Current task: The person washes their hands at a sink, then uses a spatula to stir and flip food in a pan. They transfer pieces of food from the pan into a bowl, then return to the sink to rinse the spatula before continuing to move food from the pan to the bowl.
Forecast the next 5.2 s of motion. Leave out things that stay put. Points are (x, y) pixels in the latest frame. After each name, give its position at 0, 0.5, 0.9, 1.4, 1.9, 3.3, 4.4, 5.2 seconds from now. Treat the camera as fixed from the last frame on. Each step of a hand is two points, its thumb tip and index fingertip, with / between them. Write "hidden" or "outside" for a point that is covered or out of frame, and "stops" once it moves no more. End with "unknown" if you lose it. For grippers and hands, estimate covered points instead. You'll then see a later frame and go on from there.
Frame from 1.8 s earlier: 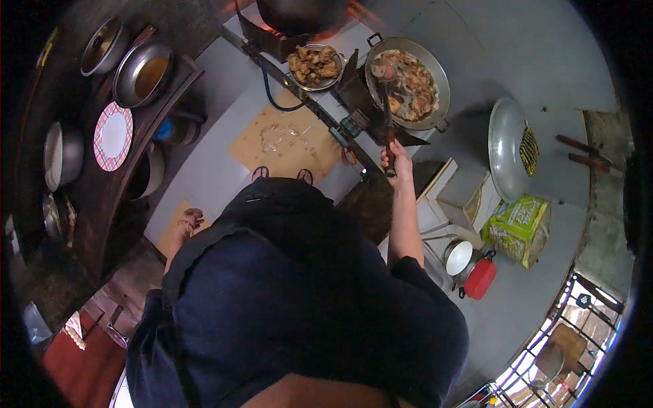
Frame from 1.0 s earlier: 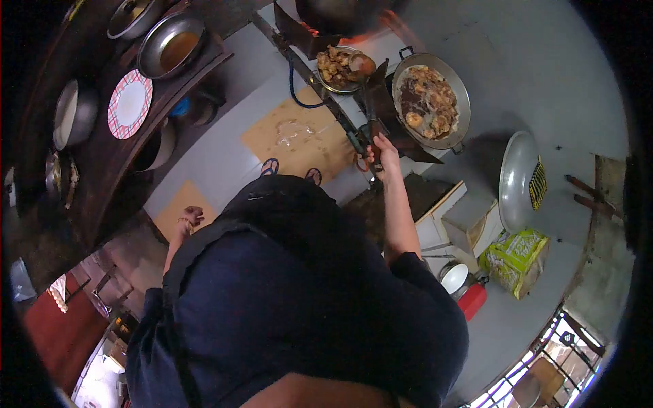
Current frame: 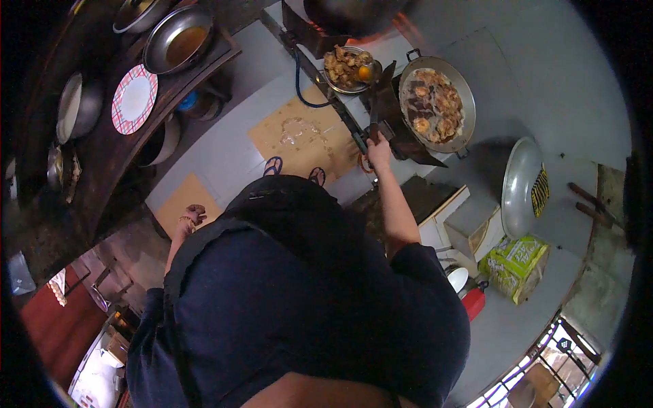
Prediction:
metal ladle with wooden handle: (372, 108) (394, 101) (422, 127) (419, 131) (419, 132) (373, 110) (423, 119) (420, 134)
left hand: (200, 206)/(203, 206) (203, 195)/(207, 196) (211, 186)/(212, 187) (211, 188)/(213, 189) (216, 191)/(215, 189) (203, 203)/(207, 202) (208, 189)/(213, 187) (211, 191)/(216, 190)
right hand: (371, 138)/(377, 129) (384, 155)/(396, 140) (407, 162)/(419, 155) (409, 159)/(417, 155) (420, 156)/(420, 152) (377, 135)/(378, 130) (406, 162)/(420, 150) (421, 157)/(421, 153)

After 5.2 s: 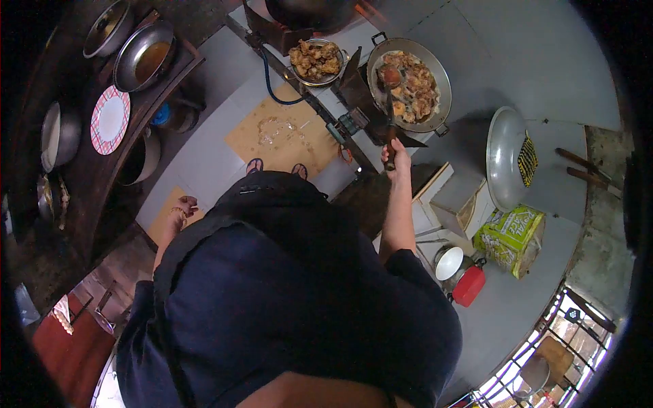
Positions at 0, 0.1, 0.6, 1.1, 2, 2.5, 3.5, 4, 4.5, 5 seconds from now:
metal ladle with wooden handle: (390, 114) (391, 110) (381, 96) (348, 98) (342, 95) (363, 85) (391, 110) (388, 101) (351, 96) (342, 97)
left hand: (190, 199)/(195, 197) (190, 199)/(196, 197) (192, 200)/(195, 197) (187, 211)/(190, 209) (187, 210)/(191, 207) (187, 204)/(190, 203) (194, 201)/(197, 202) (197, 200)/(200, 197) (193, 207)/(195, 205) (191, 213)/(193, 212)
right hand: (394, 137)/(394, 134) (395, 137)/(395, 133) (390, 128)/(388, 120) (358, 120)/(358, 114) (345, 122)/(352, 112) (363, 138)/(374, 120) (393, 134)/(396, 130) (394, 132)/(395, 125) (363, 124)/(363, 117) (351, 122)/(350, 115)

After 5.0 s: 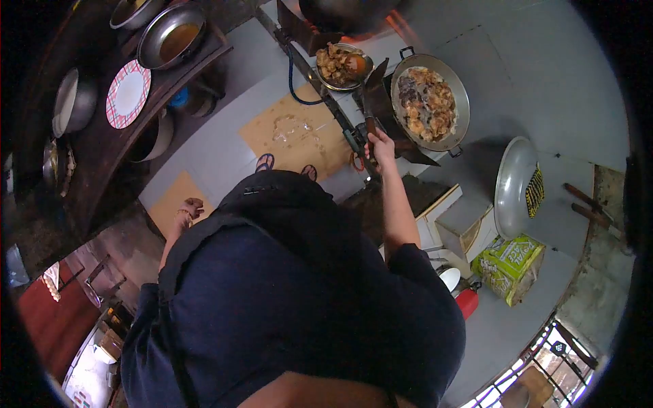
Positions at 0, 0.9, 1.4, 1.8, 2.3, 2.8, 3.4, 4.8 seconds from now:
metal ladle with wooden handle: (365, 106) (376, 96) (421, 113) (417, 128) (416, 124) (397, 107) (369, 101) (425, 121)
left hand: (198, 200)/(201, 199) (198, 199)/(201, 196) (202, 187)/(207, 187) (205, 186)/(208, 187) (205, 184)/(207, 182) (201, 188)/(205, 187) (198, 200)/(202, 198) (205, 183)/(211, 181)
right hand: (371, 132)/(371, 126) (373, 139)/(383, 125) (402, 156)/(416, 145) (408, 155)/(416, 150) (417, 151)/(418, 146) (403, 138)/(402, 130) (371, 130)/(376, 121) (409, 158)/(422, 150)

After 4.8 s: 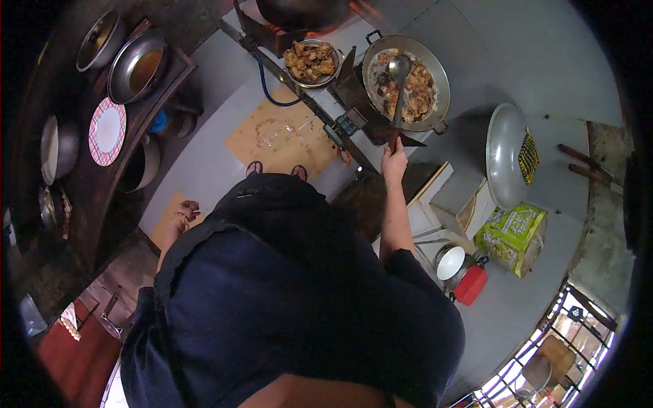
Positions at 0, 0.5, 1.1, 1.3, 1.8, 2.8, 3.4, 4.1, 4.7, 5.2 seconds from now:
metal ladle with wooden handle: (399, 104) (387, 115) (384, 107) (372, 101) (337, 96) (338, 95) (358, 86) (392, 111) (391, 114) (387, 106)
left hand: (193, 205)/(198, 202) (193, 202)/(196, 201) (195, 205)/(197, 203) (193, 209)/(197, 206) (190, 220)/(193, 219) (190, 220)/(193, 218) (194, 209)/(195, 208) (193, 197)/(196, 197) stops
right hand: (388, 145)/(400, 135) (389, 140)/(392, 136) (392, 138)/(392, 130) (383, 133)/(382, 124) (350, 123)/(350, 116) (344, 122)/(350, 111) (362, 140)/(370, 122) (387, 145)/(394, 139) (395, 141)/(396, 137) (396, 137)/(396, 129)

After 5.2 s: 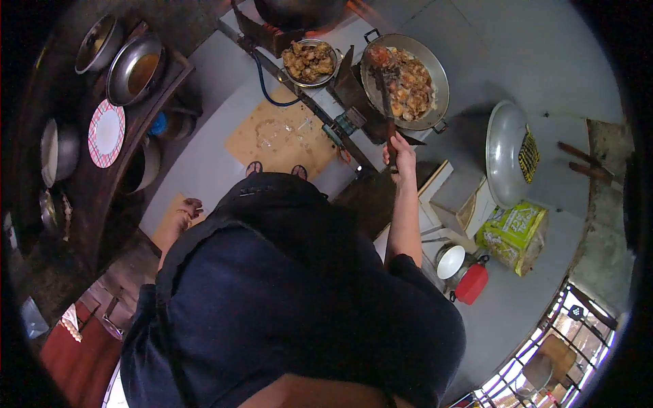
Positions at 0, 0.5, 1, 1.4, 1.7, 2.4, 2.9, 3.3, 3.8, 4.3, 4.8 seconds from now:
metal ladle with wooden handle: (386, 105) (349, 93) (335, 98) (331, 100) (331, 100) (333, 97) (333, 95) (332, 89) (339, 87) (392, 102) (391, 114)
left hand: (196, 201)/(199, 200) (193, 210)/(195, 208) (191, 216)/(193, 216) (189, 214)/(192, 213) (190, 214)/(192, 213) (191, 212)/(193, 213) (190, 213)/(193, 212) (191, 212)/(193, 212) (190, 208)/(192, 207) (193, 194)/(195, 194) (196, 199)/(198, 199)
right hand: (394, 136)/(395, 129) (364, 122)/(361, 115) (345, 121)/(347, 115) (341, 120)/(342, 115) (340, 119)/(340, 114) (340, 119)/(343, 112) (338, 118)/(345, 110) (338, 120)/(344, 107) (350, 128)/(356, 112) (384, 142)/(394, 133) (387, 145)/(393, 139)

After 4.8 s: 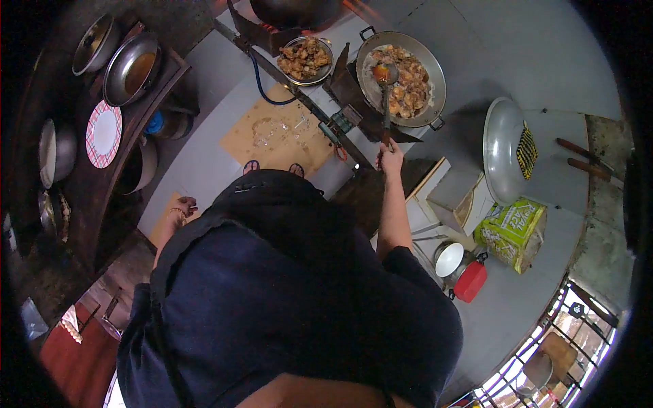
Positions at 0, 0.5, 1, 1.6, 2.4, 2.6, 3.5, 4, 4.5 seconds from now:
metal ladle with wooden handle: (386, 110) (385, 111) (374, 97) (330, 90) (324, 94) (326, 94) (325, 95) (319, 98) (314, 105)
left hand: (192, 198)/(194, 198) (193, 197)/(195, 198) (191, 197)/(195, 196) (182, 210)/(186, 208) (183, 214)/(187, 213) (184, 214)/(187, 213) (183, 214)/(185, 216) (181, 211)/(185, 210) (177, 192)/(180, 188)
right hand: (382, 142)/(389, 136) (391, 139)/(390, 133) (384, 130)/(383, 122) (343, 118)/(342, 112) (333, 114)/(334, 109) (334, 115)/(339, 108) (331, 122)/(337, 112) (326, 139)/(332, 119) (320, 146)/(329, 132)

